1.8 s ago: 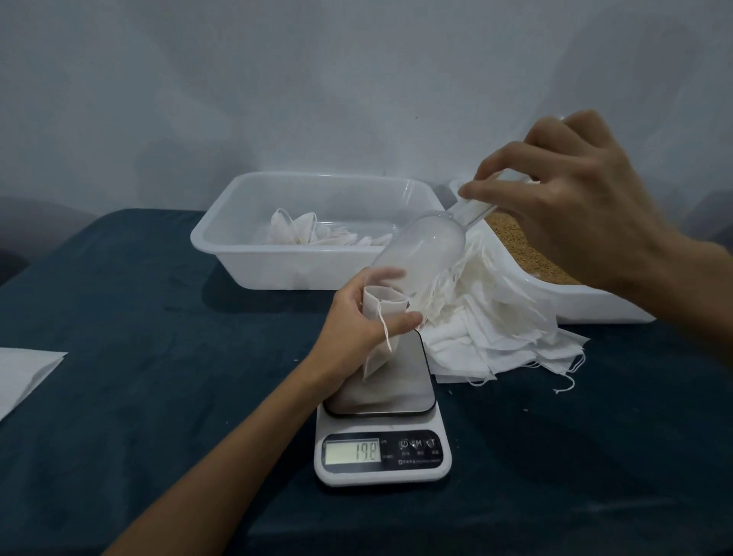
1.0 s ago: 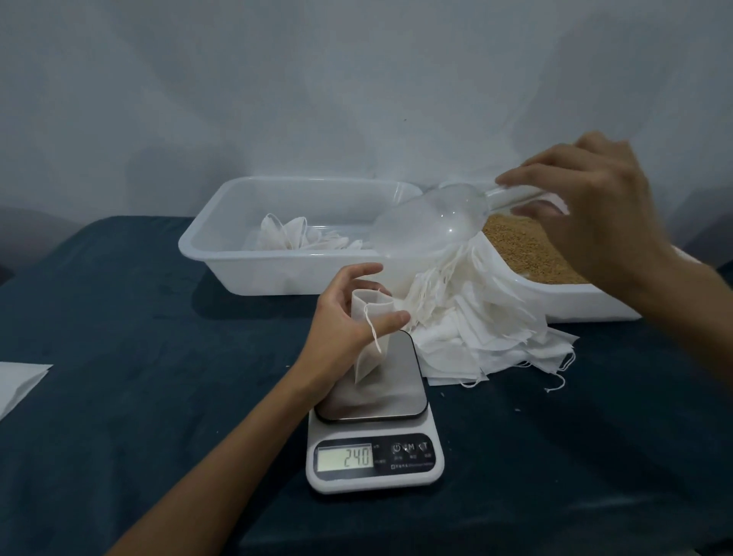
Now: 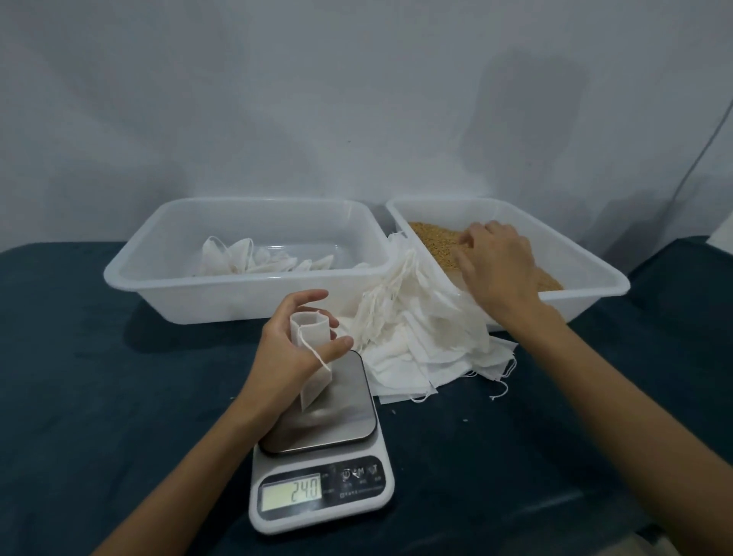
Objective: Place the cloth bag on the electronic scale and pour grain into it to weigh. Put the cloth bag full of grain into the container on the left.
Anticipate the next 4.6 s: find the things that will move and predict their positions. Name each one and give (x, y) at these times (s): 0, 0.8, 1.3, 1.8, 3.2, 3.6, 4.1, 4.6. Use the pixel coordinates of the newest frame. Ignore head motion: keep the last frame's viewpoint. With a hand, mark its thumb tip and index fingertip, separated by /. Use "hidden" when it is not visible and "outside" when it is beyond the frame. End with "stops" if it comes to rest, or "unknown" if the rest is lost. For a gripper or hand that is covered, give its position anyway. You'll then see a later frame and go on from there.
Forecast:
clear plastic scoop: (473, 277) (487, 283) stops
white cloth drawstring bag: (312, 358) (315, 331) (322, 323) (318, 325) (344, 260) stops
white cloth drawstring bag: hidden hidden hidden hidden (363, 315) (358, 314) (336, 274) (352, 295)
left hand: (351, 341)/(329, 293) (331, 332)/(319, 294) (326, 330)/(328, 313) (325, 316)/(322, 340) (352, 326)/(333, 334) (350, 297)/(349, 313) (323, 288)/(324, 293) (344, 312)/(348, 306)
right hand: (454, 245)/(465, 245) (336, 305)/(337, 315) (369, 282)/(358, 300) (381, 275)/(376, 299) (450, 256)/(413, 278) (397, 271)/(380, 294) (362, 291)/(345, 301) (370, 290)/(365, 293)

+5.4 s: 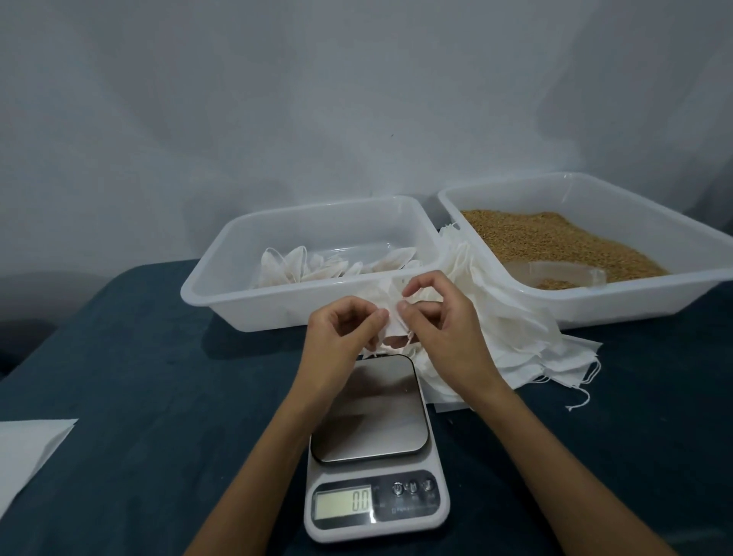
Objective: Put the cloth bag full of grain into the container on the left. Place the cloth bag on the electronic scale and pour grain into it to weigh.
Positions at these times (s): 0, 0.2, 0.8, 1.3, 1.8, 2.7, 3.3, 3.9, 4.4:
clear plastic scoop: (553, 275) (553, 275) (553, 275) (553, 275) (553, 275) (553, 275) (547, 272) (598, 256) (568, 277)
white cloth drawstring bag: (392, 312) (389, 316) (382, 304) (379, 302) (381, 313) (380, 386) (374, 367) stops
left hand: (381, 313)/(381, 325) (385, 306)/(384, 320) (363, 289)/(367, 305) (374, 308)/(376, 294) (349, 292)/(361, 310) (422, 367)/(413, 335) (416, 357)/(401, 321) (408, 355)/(398, 328) (410, 356)/(398, 327)
right hand: (400, 303)/(404, 301) (389, 308)/(398, 304) (406, 307)/(383, 304) (401, 298)/(408, 307) (397, 296)/(403, 326) (326, 294)/(367, 355) (549, 284)/(582, 274) (684, 214)/(664, 211) (603, 270)/(590, 262)

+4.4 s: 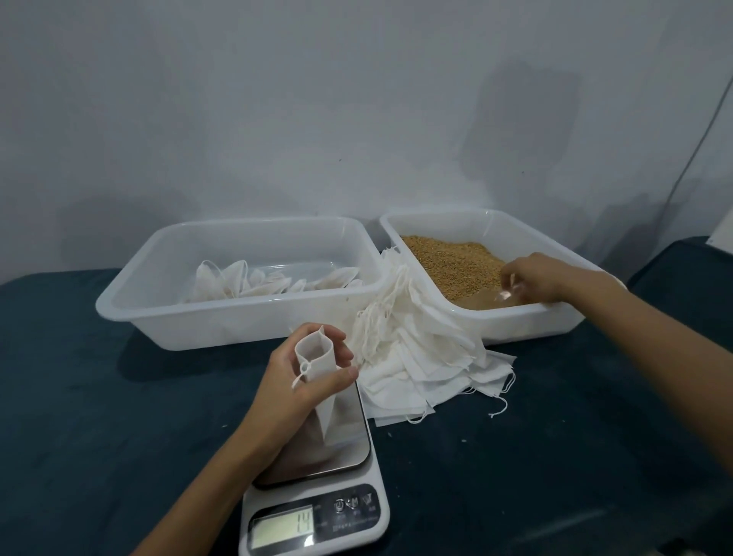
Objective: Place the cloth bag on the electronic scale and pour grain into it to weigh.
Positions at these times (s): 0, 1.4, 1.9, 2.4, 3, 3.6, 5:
clear plastic scoop: (490, 299) (408, 277) (370, 311) (369, 310) (364, 314) stops
white cloth drawstring bag: (320, 381) (313, 378) (317, 387) (319, 390) (320, 396) stops
right hand: (517, 294)/(507, 287) (456, 280)/(446, 273) (431, 285)/(409, 272) (433, 283)/(412, 268) (430, 276)/(406, 262) stops

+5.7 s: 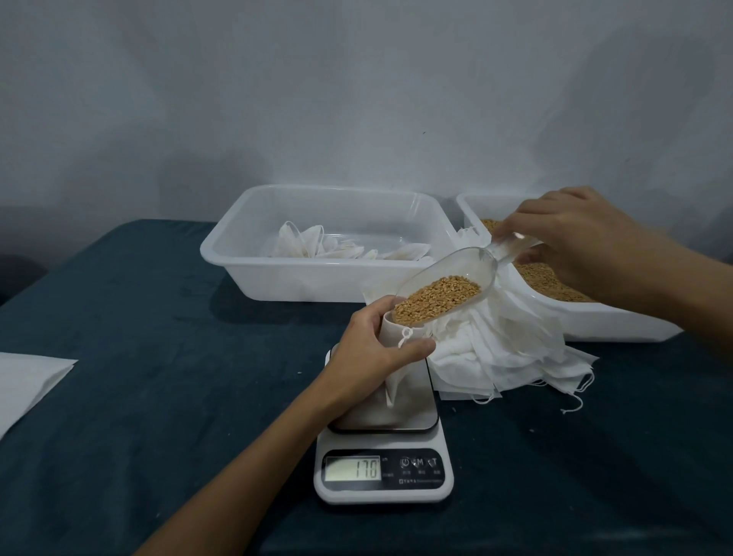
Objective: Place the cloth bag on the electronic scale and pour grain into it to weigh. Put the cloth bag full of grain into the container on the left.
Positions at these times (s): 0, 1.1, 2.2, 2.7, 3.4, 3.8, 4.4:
clear plastic scoop: (451, 287) (451, 290) (453, 283) (535, 232) (548, 280) (555, 284) (555, 284)
white cloth drawstring bag: (397, 360) (398, 361) (399, 358) (398, 358) (376, 338) (368, 314) (389, 317)
left hand: (435, 344)/(413, 306) (434, 347)/(413, 309) (434, 344)/(422, 303) (411, 320)/(425, 315) (393, 295)/(395, 270) (374, 314)/(366, 252) (403, 316)/(392, 280)
right hand: (524, 261)/(499, 243) (525, 265)/(502, 248) (523, 273)/(503, 254) (579, 249)/(584, 245) (569, 262)/(583, 253) (363, 323)/(370, 305) (437, 268)/(439, 285)

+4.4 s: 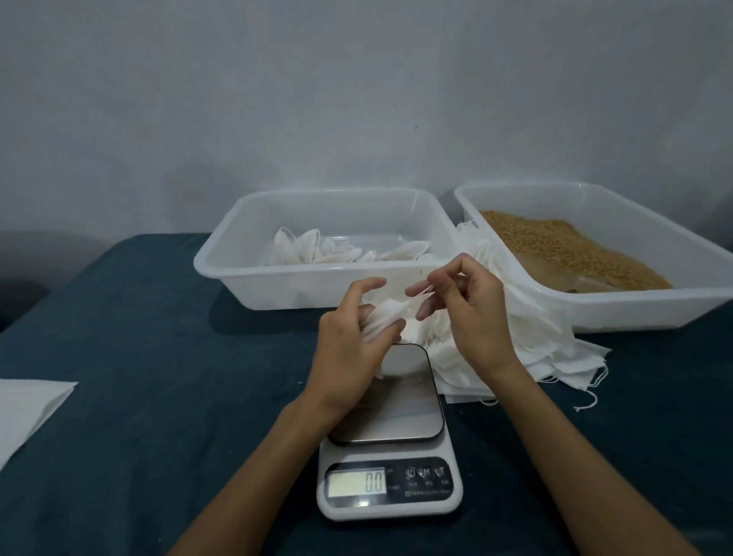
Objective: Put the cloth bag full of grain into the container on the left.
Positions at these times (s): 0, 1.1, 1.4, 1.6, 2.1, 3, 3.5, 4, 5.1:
white cloth drawstring bag: (386, 321) (255, 258) (265, 260) (261, 249) stops
white cloth drawstring bag: hidden hidden hidden hidden (397, 299) (408, 308) (412, 298) (407, 280) (410, 289)
left hand: (402, 319)/(387, 283) (243, 239)/(241, 242) (265, 228)/(255, 229) (363, 257)/(351, 269) (380, 292)/(382, 297) (405, 296)/(411, 306) (400, 285)/(404, 301) (397, 275)/(377, 252) (374, 277)/(382, 288)
right hand: (433, 267)/(436, 285) (483, 241)/(453, 254) (481, 243)/(455, 257) (485, 245)/(463, 260) (470, 250)/(447, 269) (408, 291)/(411, 292) (427, 290)/(416, 292) (437, 269)/(422, 269) (426, 271)/(414, 292)

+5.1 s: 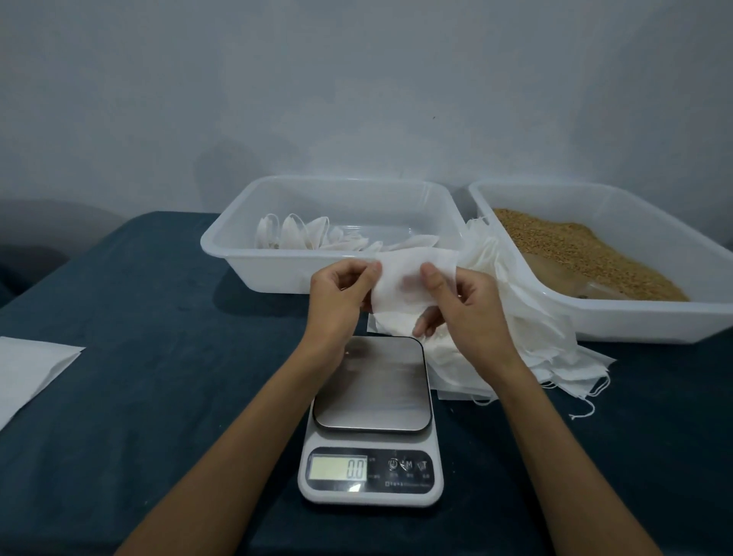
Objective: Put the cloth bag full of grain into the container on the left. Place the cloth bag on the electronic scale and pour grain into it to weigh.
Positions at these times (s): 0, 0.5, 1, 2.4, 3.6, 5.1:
clear plastic scoop: (569, 280) (569, 280) (569, 280) (569, 280) (569, 280) (583, 269)
white cloth drawstring bag: (410, 281) (391, 289) (426, 304) (418, 323) (417, 326) (401, 315)
left hand: (375, 267)/(382, 278) (361, 269)/(367, 285) (421, 324)/(436, 289) (454, 319)/(449, 288) (453, 336)/(443, 305) (444, 316)/(432, 287)
right hand: (427, 263)/(414, 284) (415, 269)/(403, 297) (464, 225)/(414, 296) (405, 219)/(408, 321) (533, 190)/(544, 216) (623, 288)/(627, 282)

